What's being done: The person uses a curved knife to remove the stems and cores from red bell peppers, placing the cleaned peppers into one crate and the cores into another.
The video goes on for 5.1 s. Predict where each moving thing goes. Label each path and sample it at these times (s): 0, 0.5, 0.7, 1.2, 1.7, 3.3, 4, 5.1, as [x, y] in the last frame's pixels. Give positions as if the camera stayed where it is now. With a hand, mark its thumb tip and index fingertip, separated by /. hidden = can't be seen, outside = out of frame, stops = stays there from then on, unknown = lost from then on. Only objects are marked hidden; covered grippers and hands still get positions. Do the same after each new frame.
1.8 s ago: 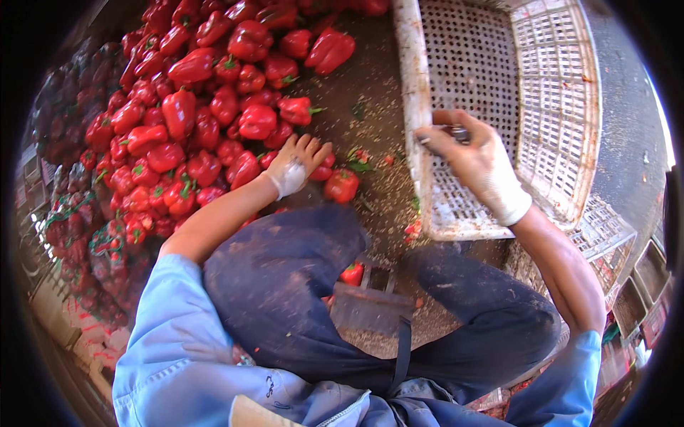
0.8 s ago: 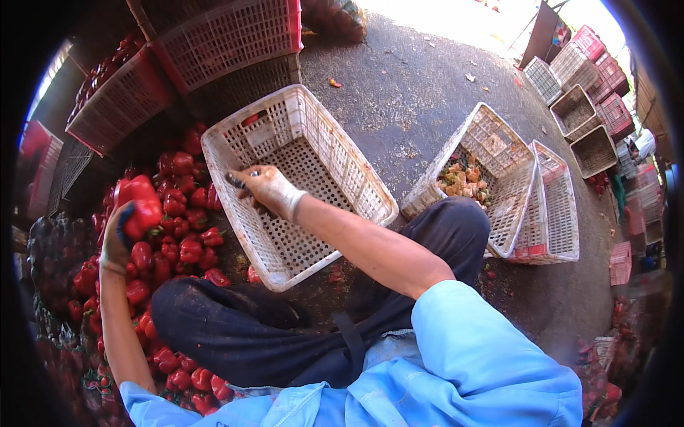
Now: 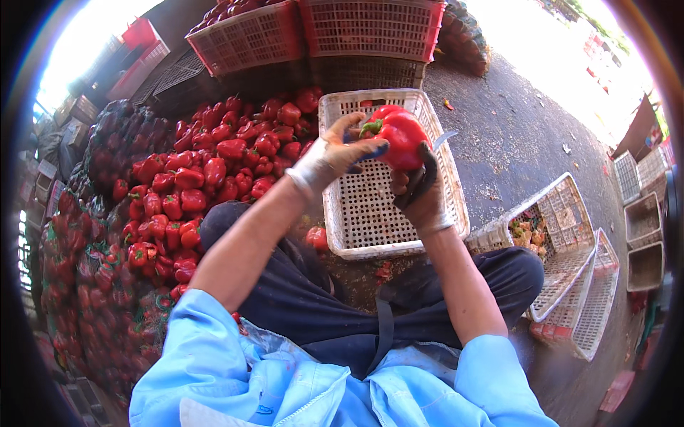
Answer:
curved knife: [440, 142] [419, 148] [411, 151] [393, 156] [381, 167] [414, 128] [438, 149] [387, 145]
red bell pepper: [395, 137] [378, 157] [363, 158] [364, 165] [366, 163] [374, 173] [370, 164] [389, 179]
left hand: [379, 141]/[368, 117] [374, 153]/[356, 149] [359, 155]/[341, 145] [368, 167]/[348, 147] [370, 169]/[352, 149] [337, 155]/[350, 143] [376, 169]/[364, 139] [392, 193]/[378, 161]
right hand: [395, 152]/[396, 148] [399, 163]/[379, 173] [385, 167]/[386, 175] [392, 181]/[396, 176] [385, 187]/[390, 185] [411, 182]/[408, 160] [421, 165]/[424, 163] [375, 174]/[378, 170]

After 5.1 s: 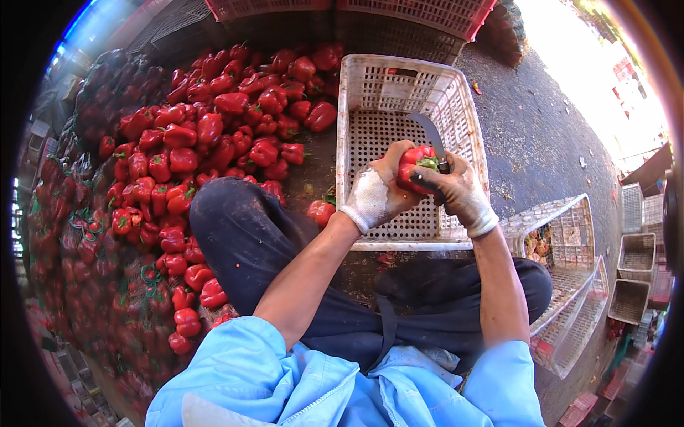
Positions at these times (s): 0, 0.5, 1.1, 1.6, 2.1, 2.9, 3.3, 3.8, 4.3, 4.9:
curved knife: [433, 137] [447, 134] [463, 121] [470, 139] [557, 206] [517, 156] [563, 235] [551, 246] [553, 233] [554, 213]
red bell pepper: [418, 169] [427, 168] [433, 162] [393, 163] [403, 198] stops
red bell pepper: [321, 212] [321, 212] [321, 212] [321, 212] [321, 212] [321, 212] [321, 212] [321, 212] [319, 201] [315, 174]
left hand: [423, 189]/[414, 149] [415, 182]/[415, 153] [430, 169]/[438, 141] [410, 169]/[400, 150] [366, 154]/[367, 153] [484, 175]/[480, 173] [315, 119]/[316, 112] [333, 117]/[331, 114] [316, 204]/[313, 204] [298, 137]/[298, 134]
right hand: [415, 171]/[413, 161] [423, 170]/[428, 160] [465, 142]/[462, 152] [474, 167]/[467, 158] [550, 225]/[545, 210] [511, 180]/[498, 172] [560, 240]/[564, 230] [539, 257]/[540, 253] [538, 262]/[537, 261] [552, 211]/[556, 202]

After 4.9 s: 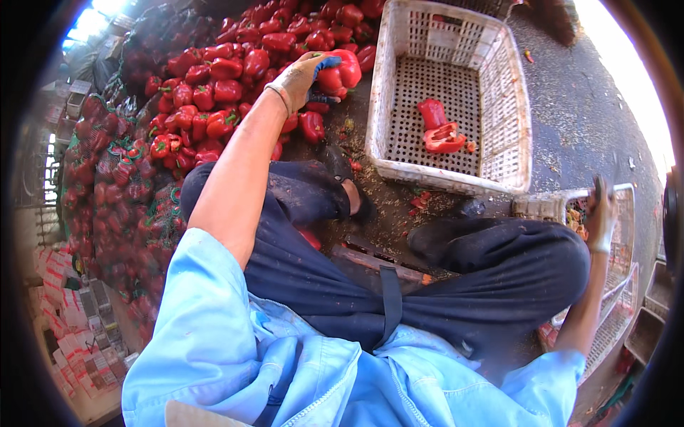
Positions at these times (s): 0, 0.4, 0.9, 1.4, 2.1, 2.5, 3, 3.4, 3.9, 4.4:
curved knife: [598, 188] [503, 56] [485, 89] [480, 79] [471, 65] [508, 85] [514, 90] [466, 85] [461, 87] [474, 84]
red bell pepper: [338, 70] [419, 67] [452, 70] [420, 62] [444, 101] [463, 112] [443, 107] [455, 120] [449, 131] [448, 127]
left hand: [333, 57]/[335, 58] [419, 57]/[412, 40] [462, 81]/[430, 49] [414, 51]/[394, 47] [433, 92]/[433, 78] [445, 89]/[453, 75] [439, 98]/[438, 70] [446, 134]/[454, 92] [452, 96]/[455, 102] [438, 83]/[442, 103]
right hand: [596, 183]/[601, 176] [503, 99]/[494, 75] [466, 121]/[479, 83] [449, 142]/[458, 116] [448, 95]/[448, 76] [499, 101]/[488, 99] [507, 90]/[500, 95] [447, 103]/[452, 112] [448, 113]/[450, 112] [449, 104]/[452, 111]

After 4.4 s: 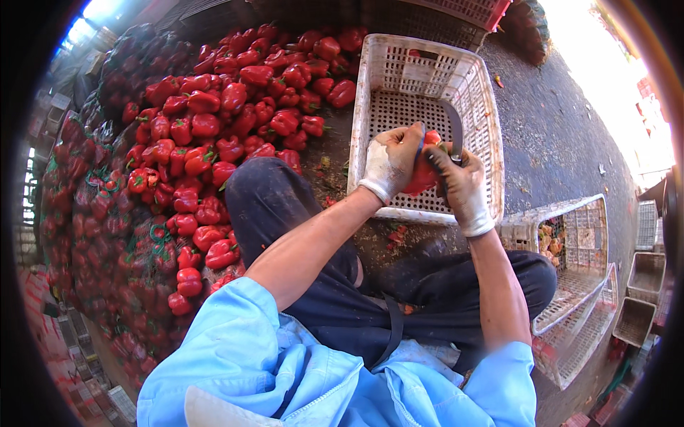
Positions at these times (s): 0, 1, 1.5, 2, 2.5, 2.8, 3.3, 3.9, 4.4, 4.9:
curved knife: [455, 128] [583, 232] [579, 200] [568, 209] [554, 147] [487, 78] [496, 100] [480, 94] [428, 107] [429, 115]
red bell pepper: [424, 162] [422, 198] stops
red bell pepper: hidden hidden [251, 117] [240, 117] [272, 59] [368, 66] [436, 117] [430, 124] [409, 99] [414, 99]
left hand: [420, 127]/[422, 145] [282, 63]/[272, 49] [253, 126]/[249, 106] [247, 118]/[239, 100] [242, 58]/[254, 48] [320, 56]/[351, 54] [419, 110]/[451, 127] [424, 125]/[422, 106] [393, 94]/[405, 99] [392, 96]/[408, 103]
right hand: [431, 150]/[432, 154] [578, 233]/[582, 220] [562, 230]/[562, 210] [567, 201]/[561, 211] [542, 154]/[533, 156] [467, 104]/[466, 77] [463, 129]/[463, 105] [458, 113]/[456, 112] [441, 142]/[443, 109] [428, 136]/[428, 123]

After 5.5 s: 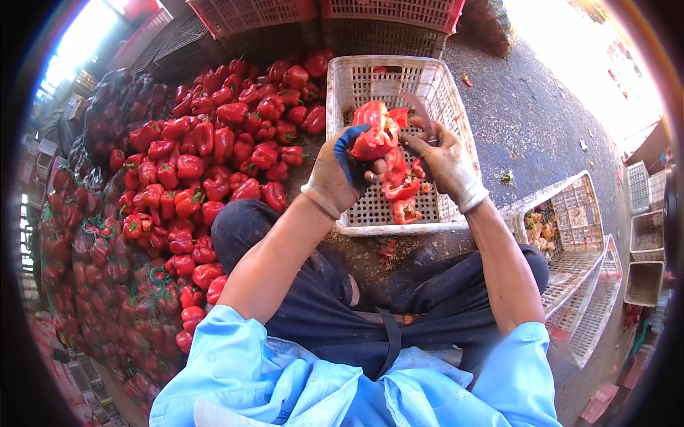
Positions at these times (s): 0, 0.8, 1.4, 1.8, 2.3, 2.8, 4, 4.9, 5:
curved knife: [423, 115] [439, 118] [432, 132] [431, 126] [442, 122] [463, 133] [552, 197] [461, 121] [459, 116]
red bell pepper: [375, 130] [393, 139] [402, 161] [404, 158] [408, 154] [420, 161] [399, 154] stops
red bell pepper: hidden hidden hidden hidden hidden hidden [213, 184] [225, 152] [230, 147]
left hand: [358, 126]/[379, 131] [394, 164]/[392, 131] [396, 181]/[407, 133] [393, 172]/[402, 132] [395, 167]/[403, 132] [396, 164]/[409, 143] [220, 190]/[208, 173] [223, 160]/[213, 143] [229, 156]/[221, 137]
right hand: [413, 126]/[411, 119] [434, 127]/[421, 149] [417, 159]/[410, 164] [417, 154]/[408, 158] [425, 149]/[422, 154] [443, 163]/[442, 172] [551, 209]/[550, 212] [450, 142]/[444, 150] [446, 137]/[439, 145]

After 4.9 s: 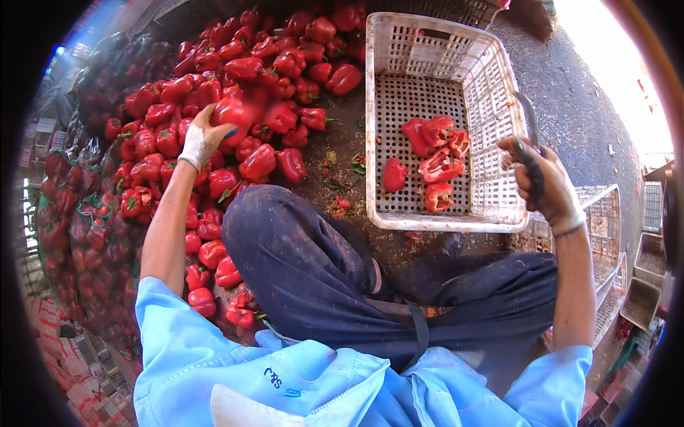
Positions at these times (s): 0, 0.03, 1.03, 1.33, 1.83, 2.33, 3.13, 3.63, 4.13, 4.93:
curved knife: [530, 120] [529, 114] [508, 131] [512, 124] [504, 111] [523, 129] [463, 128] [446, 142] [516, 125] [536, 132]
red bell pepper: [235, 115] [241, 109] [461, 141] [467, 140] [481, 156] [486, 167] [438, 119] [426, 97] [428, 114] [446, 138]
left hand: [232, 125]/[221, 105] [240, 121]/[230, 98] [466, 159]/[447, 109] [467, 161]/[448, 110] [468, 179]/[459, 110] [460, 180]/[460, 124] [441, 139]/[414, 102] [422, 100]/[397, 85] [409, 100]/[400, 98] [443, 130]/[431, 117]
right hand: [517, 141]/[504, 146] [514, 136]/[500, 139] [497, 147]/[476, 146] [502, 138]/[472, 150] [526, 146]/[470, 135] [536, 162]/[472, 145] [453, 160]/[464, 113] [441, 155]/[442, 127] [490, 146]/[477, 128] [506, 162]/[496, 124]

